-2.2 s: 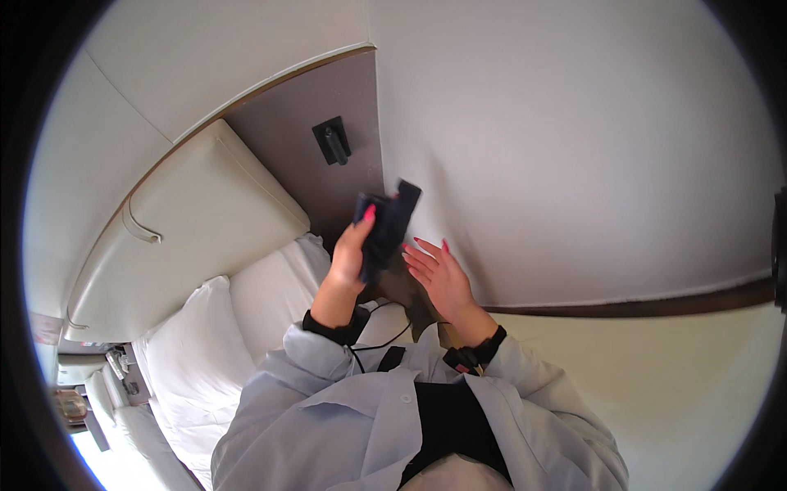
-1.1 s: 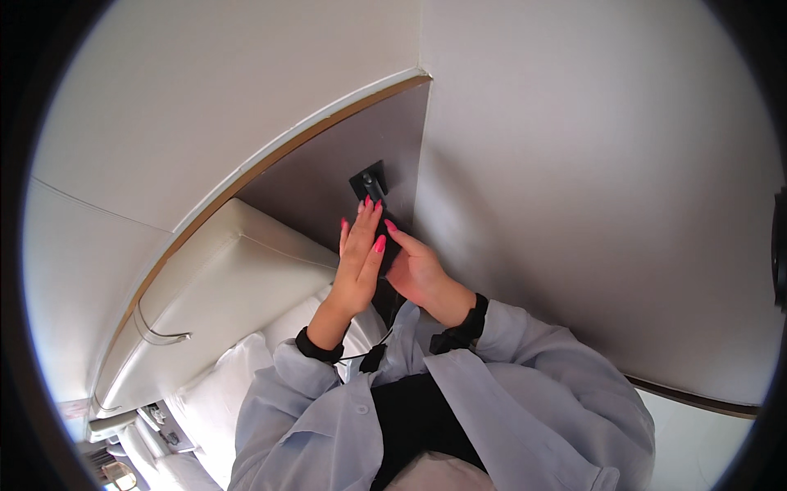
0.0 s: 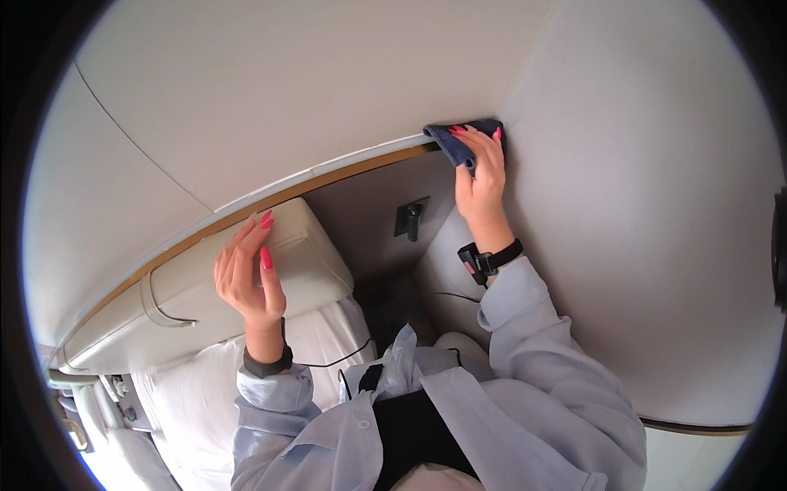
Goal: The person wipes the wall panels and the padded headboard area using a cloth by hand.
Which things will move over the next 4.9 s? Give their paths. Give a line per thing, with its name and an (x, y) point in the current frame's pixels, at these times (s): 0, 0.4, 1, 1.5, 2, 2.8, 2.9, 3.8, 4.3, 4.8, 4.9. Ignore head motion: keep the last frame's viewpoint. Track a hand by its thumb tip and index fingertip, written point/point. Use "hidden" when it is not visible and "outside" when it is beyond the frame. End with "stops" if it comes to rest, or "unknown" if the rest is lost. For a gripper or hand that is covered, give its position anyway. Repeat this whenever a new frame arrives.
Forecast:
dark navy cleaning cloth: (465, 141) (360, 170) (352, 176) (327, 177) (438, 133) (458, 127) (456, 129) hidden (484, 55) hidden hidden
left hand: (265, 253)/(266, 230) (259, 250)/(267, 229) (272, 261)/(270, 232) (260, 262)/(255, 241) (250, 257)/(251, 237) (253, 263)/(248, 243) (253, 263)/(249, 243) (248, 249)/(250, 232) (240, 191)/(233, 159) (239, 171)/(232, 116) (190, 170)/(191, 108)
right hand: (462, 159)/(461, 139) (353, 201)/(342, 174) (345, 211)/(333, 181) (330, 190)/(324, 174) (416, 128)/(451, 109) (407, 149)/(452, 108) (408, 157)/(447, 115) unknown

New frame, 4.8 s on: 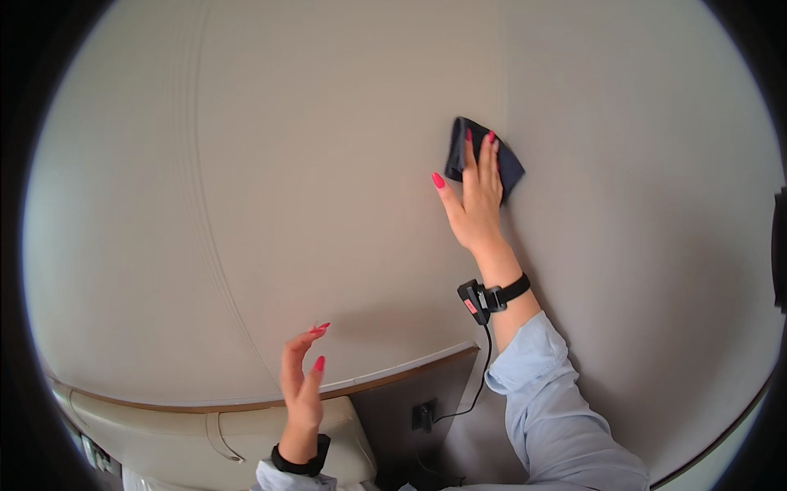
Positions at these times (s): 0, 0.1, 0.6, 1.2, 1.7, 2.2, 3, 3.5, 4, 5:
dark navy cleaning cloth: (482, 157) (487, 159) (246, 136) (528, 48) outside (276, 18) (549, 173) (558, 258) (484, 280) (486, 235)
left hand: (325, 361)/(322, 335) (304, 355)/(303, 327) (290, 308)/(244, 276) (200, 219)/(152, 197) (182, 222)/(144, 190) (174, 261)/(146, 236) (496, 392)/(446, 386) (548, 370)/(516, 366) (498, 374)/(450, 368) (476, 378)/(426, 368)
right hand: (441, 179)/(478, 139) (426, 180)/(465, 133) (207, 221)/(208, 142) (473, 56)/(505, 28) outside (227, 76)/(227, 5) (541, 218)/(537, 180) (552, 282)/(549, 264) (495, 299)/(466, 301) (492, 264)/(465, 256)

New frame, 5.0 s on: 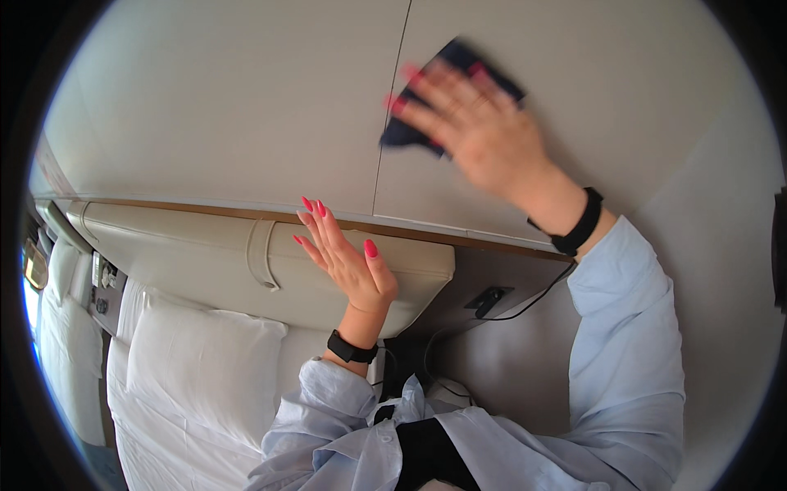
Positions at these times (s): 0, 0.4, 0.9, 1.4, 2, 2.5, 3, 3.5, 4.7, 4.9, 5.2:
dark navy cleaning cloth: (450, 98) (641, 19) (585, 36) (550, 47) (641, 154) (438, 133) (588, 187) (455, 201) (563, 238) (566, 242) (572, 247)
left hand: (368, 242)/(322, 206) (380, 240)/(333, 206) (404, 246)/(392, 197) (403, 248)/(375, 199) (415, 251)/(381, 198) (396, 244)/(374, 198) (402, 245)/(378, 197) (400, 244)/(372, 197) (389, 244)/(369, 199) stops
right hand: (450, 134)/(409, 108) outside (551, 64)/(572, 14) (468, 60)/(549, 11) (606, 142)/(650, 125) (402, 168)/(412, 112) (553, 162)/(604, 166) (429, 247)/(433, 199) (539, 244)/(581, 231) (557, 247)/(593, 235) (567, 262)/(575, 240)

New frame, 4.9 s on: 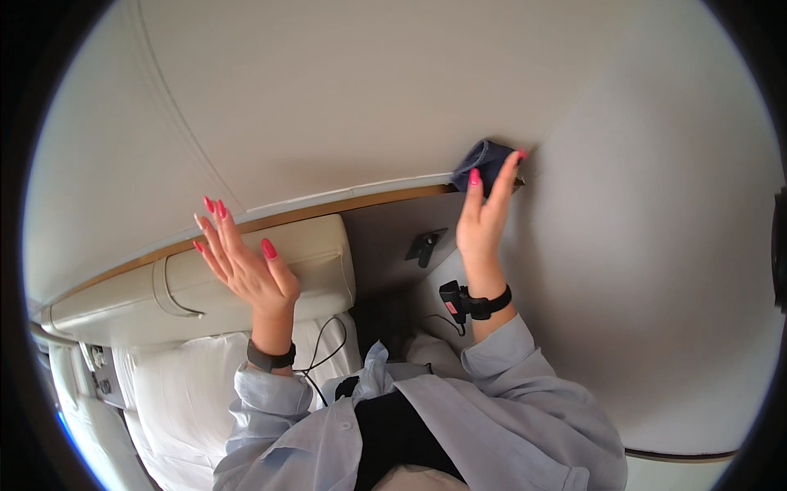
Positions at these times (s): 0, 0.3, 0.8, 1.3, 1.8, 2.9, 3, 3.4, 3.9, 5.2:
dark navy cleaning cloth: (486, 167) (492, 172) (348, 192) (449, 183) (240, 225) (193, 252) (198, 251) (265, 221) (288, 322) (254, 331)
left hand: (265, 244)/(223, 209) (263, 247)/(222, 210) (258, 253)/(231, 224) (272, 264)/(271, 244) (279, 317)/(260, 292) (259, 289)/(217, 277) (259, 291)/(217, 278) (217, 349)/(192, 327) (245, 308)/(240, 277) (222, 336)/(224, 320)
right hand: (476, 175)/(518, 150) (492, 191)/(491, 163) (362, 220)/(331, 213) (450, 204)/(430, 187) (255, 232)/(228, 224) (202, 243)/(202, 240) (208, 241)/(207, 239) (274, 206)/(232, 201) (255, 240)/(242, 296) (302, 286)/(275, 237)

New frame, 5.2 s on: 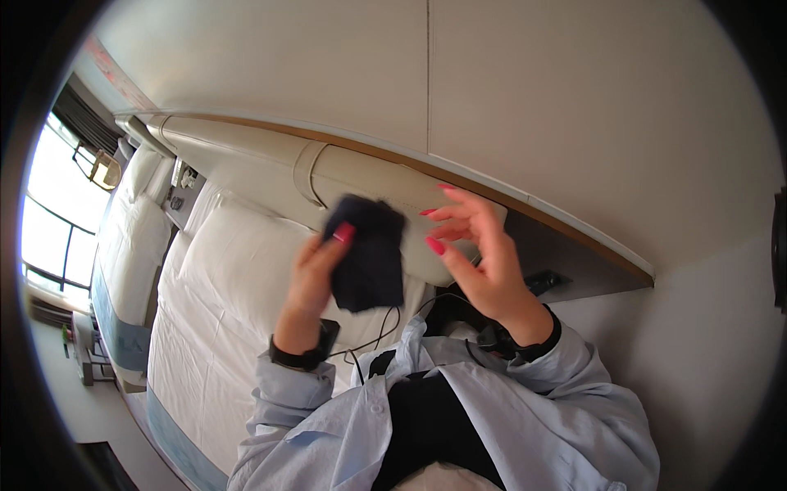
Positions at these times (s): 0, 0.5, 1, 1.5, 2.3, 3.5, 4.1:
dark navy cleaning cloth: (366, 252) (378, 177) (453, 236) (281, 134) (326, 233) (299, 159) outside
left hand: (337, 236)/(346, 225) (414, 203)/(408, 181) (456, 265)/(461, 252) (286, 155)/(284, 142) (282, 217)/(298, 202) (287, 163)/(294, 150) outside
right hand: (445, 246)/(451, 193) (565, 238)/(565, 218) (564, 224)/(559, 210) (521, 238)/(513, 214) (492, 225)/(479, 217) (488, 260)/(472, 249) (471, 262)/(458, 255)

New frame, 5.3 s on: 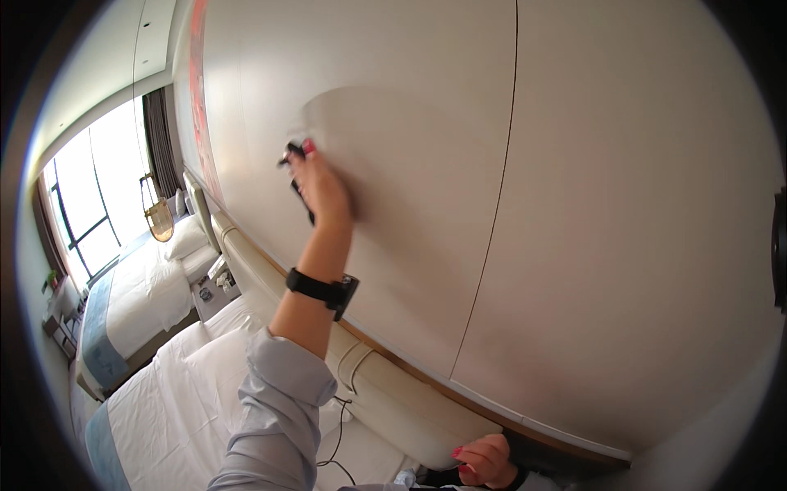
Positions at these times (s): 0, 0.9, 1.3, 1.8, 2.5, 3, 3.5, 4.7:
dark navy cleaning cloth: (301, 174) (566, 146) (519, 131) (281, 109) (518, 236) (350, 203) (367, 228) (387, 306)
left hand: (308, 143)/(290, 147) (630, 248)/(636, 158) (563, 220)/(584, 152) (285, 115)/(281, 90) (565, 305)/(576, 236) (374, 230)/(368, 191) (414, 221)/(372, 191) (370, 288)/(363, 294)
right hand: (458, 464)/(459, 456) (457, 467)/(459, 457) (456, 467)/(457, 457) (452, 456)/(453, 447) (461, 451)/(466, 441) (475, 442)/(470, 428) stops

